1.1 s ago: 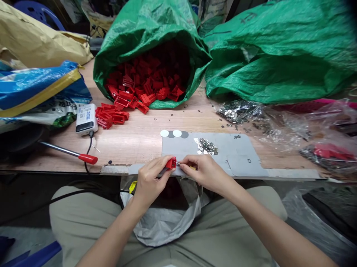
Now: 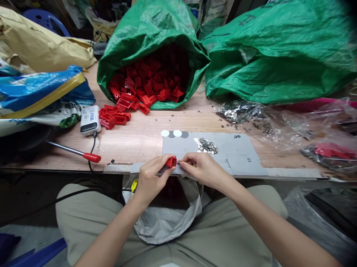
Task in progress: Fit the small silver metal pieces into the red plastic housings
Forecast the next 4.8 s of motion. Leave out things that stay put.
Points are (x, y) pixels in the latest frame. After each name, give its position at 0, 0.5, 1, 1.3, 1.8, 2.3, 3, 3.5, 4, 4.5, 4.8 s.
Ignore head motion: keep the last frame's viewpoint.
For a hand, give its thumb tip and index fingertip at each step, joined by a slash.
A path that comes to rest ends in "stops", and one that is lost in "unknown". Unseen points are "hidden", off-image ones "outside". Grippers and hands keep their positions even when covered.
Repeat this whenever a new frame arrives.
red plastic housing: (171, 162) (172, 161) (171, 161) (172, 161) (172, 161) (172, 161) (160, 161) (155, 170) (170, 195) hidden hidden
red plastic housing: (144, 109) (144, 109) (144, 109) (144, 109) (144, 109) (144, 109) (144, 109) (144, 109) (144, 109) (152, 135) (171, 165)
small yellow-handled pick tool: (186, 162) (185, 161) (184, 161) (184, 161) (187, 162) (186, 162) (190, 173) (164, 177) (161, 119) (164, 133) (180, 135)
left hand: (173, 166)/(175, 156) (172, 165)/(175, 155) (173, 165)/(174, 155) (173, 165)/(176, 155) (173, 165)/(175, 155) (173, 166)/(175, 155) (155, 154)/(160, 154) (153, 162)/(158, 168) (179, 202)/(171, 188) (157, 167)/(143, 149) (176, 169)/(174, 155)
right hand: (181, 162)/(181, 169) (181, 162)/(183, 168) (180, 162)/(181, 168) (181, 162)/(181, 168) (181, 164)/(182, 169) (182, 163)/(183, 169) (184, 171)/(178, 157) (169, 178)/(151, 167) (151, 121)/(156, 113) (155, 134)/(161, 141) (202, 163)/(196, 165)

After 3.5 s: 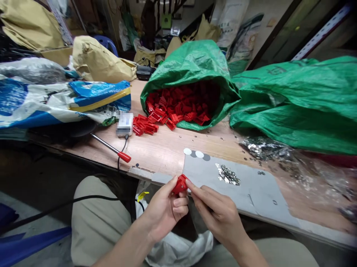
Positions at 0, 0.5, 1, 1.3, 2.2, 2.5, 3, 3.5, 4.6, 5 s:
red plastic housing: (180, 185) (184, 216) hidden hidden hidden hidden hidden hidden hidden hidden
red plastic housing: (171, 125) (171, 125) (176, 150) (192, 184) (189, 178) stops
small yellow-handled pick tool: (192, 194) (187, 138) (189, 152) (204, 157) (255, 175) (208, 179) (204, 178) (204, 177) (217, 162) (218, 158)
left hand: (178, 176)/(183, 184) (194, 227)/(185, 209) (181, 183)/(168, 162) (197, 190)/(196, 175) (195, 184)/(192, 175) (197, 186)/(195, 177) (196, 184)/(192, 176) (195, 186)/(191, 178) (196, 185)/(196, 176) (196, 185)/(195, 176)
right hand: (195, 196)/(183, 181) (178, 137)/(182, 132) (180, 151)/(185, 159) (224, 191)/(216, 192) (247, 170)/(246, 171) (200, 177)/(199, 178) (194, 177)/(196, 181) (197, 177)/(201, 186) (219, 163)/(218, 167) (214, 164)/(212, 164)

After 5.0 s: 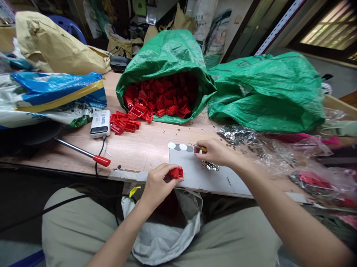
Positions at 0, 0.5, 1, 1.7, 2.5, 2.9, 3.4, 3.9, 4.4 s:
small yellow-handled pick tool: (200, 148) (193, 169) (190, 170) (190, 168) (189, 170) (194, 177) (192, 175) stops
right hand: (197, 154)/(195, 155) (183, 167)/(182, 162) (182, 168)/(180, 163) (181, 168)/(182, 173) (181, 170)/(184, 175) (193, 176)/(189, 180) (190, 175)/(185, 180) stops

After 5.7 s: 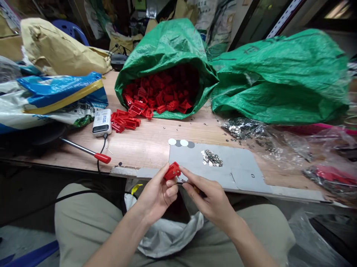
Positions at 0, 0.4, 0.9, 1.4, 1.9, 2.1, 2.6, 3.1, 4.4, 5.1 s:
red plastic housing: (172, 171) (165, 179) hidden hidden hidden hidden hidden hidden hidden hidden
red plastic housing: hidden hidden hidden (153, 145) (176, 164) (177, 166) (177, 167) (177, 169) (179, 173) (189, 193)
small yellow-handled pick tool: (187, 184) (177, 186) (146, 128) (165, 145) (247, 147) (239, 140) (202, 160) (195, 163) (190, 165) (197, 179)
left hand: (169, 162)/(172, 172) (163, 168)/(166, 181) (176, 223)/(170, 194) (158, 168)/(149, 151) (178, 169)/(176, 159) (179, 170)/(178, 162) (178, 172)/(178, 164) (175, 173)/(178, 167) (177, 178)/(179, 171) (185, 195)/(192, 189)
right hand: (186, 186)/(177, 168) (181, 186)/(167, 175) (140, 131)/(140, 124) (157, 146)/(159, 152) (241, 147)/(236, 146) (238, 139)/(236, 143) (189, 159)/(191, 159) (182, 162)/(184, 153) (188, 167)/(190, 171) (192, 184)/(190, 191)

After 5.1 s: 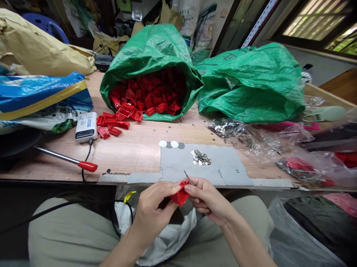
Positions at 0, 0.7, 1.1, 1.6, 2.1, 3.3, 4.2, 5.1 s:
red plastic housing: (181, 194) (168, 169) stops
small yellow-handled pick tool: (189, 179) (195, 149) (191, 153) (191, 163) (181, 167) (182, 171) stops
left hand: (178, 196)/(183, 190) (168, 173)/(170, 164) (166, 174)/(170, 166) stops
right hand: (183, 185)/(182, 191) (194, 150)/(194, 153) (183, 156)/(180, 157) (180, 162)/(181, 166) (173, 164)/(175, 168) (180, 171)/(173, 172) (178, 169)/(175, 177) (178, 171)/(174, 176)

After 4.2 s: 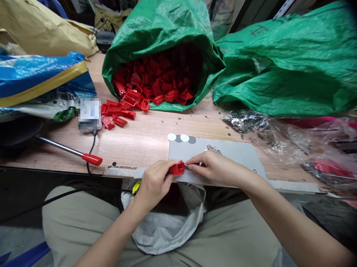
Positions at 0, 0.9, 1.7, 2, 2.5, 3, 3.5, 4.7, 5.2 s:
red plastic housing: (177, 168) (178, 168) (178, 169) (178, 169) (178, 170) (178, 168) (182, 182) (177, 185) (174, 178)
small yellow-handled pick tool: (193, 165) (193, 168) (193, 165) (193, 166) (194, 167) (194, 167) (198, 198) (195, 192) (198, 190)
left hand: (173, 171)/(180, 163) (174, 171)/(181, 163) (174, 172)/(183, 165) (175, 172)/(182, 165) (173, 172)/(182, 166) (175, 172)/(180, 165) (176, 178)/(180, 191) (171, 185)/(169, 187) (169, 177)/(166, 183)
right hand: (189, 167)/(185, 174) (189, 169)/(184, 173) (189, 167)/(184, 172) (189, 167)/(187, 174) (188, 168)/(192, 179) (189, 168)/(186, 175) (199, 198)/(188, 176) (195, 197)/(182, 176) (198, 191)/(187, 166)

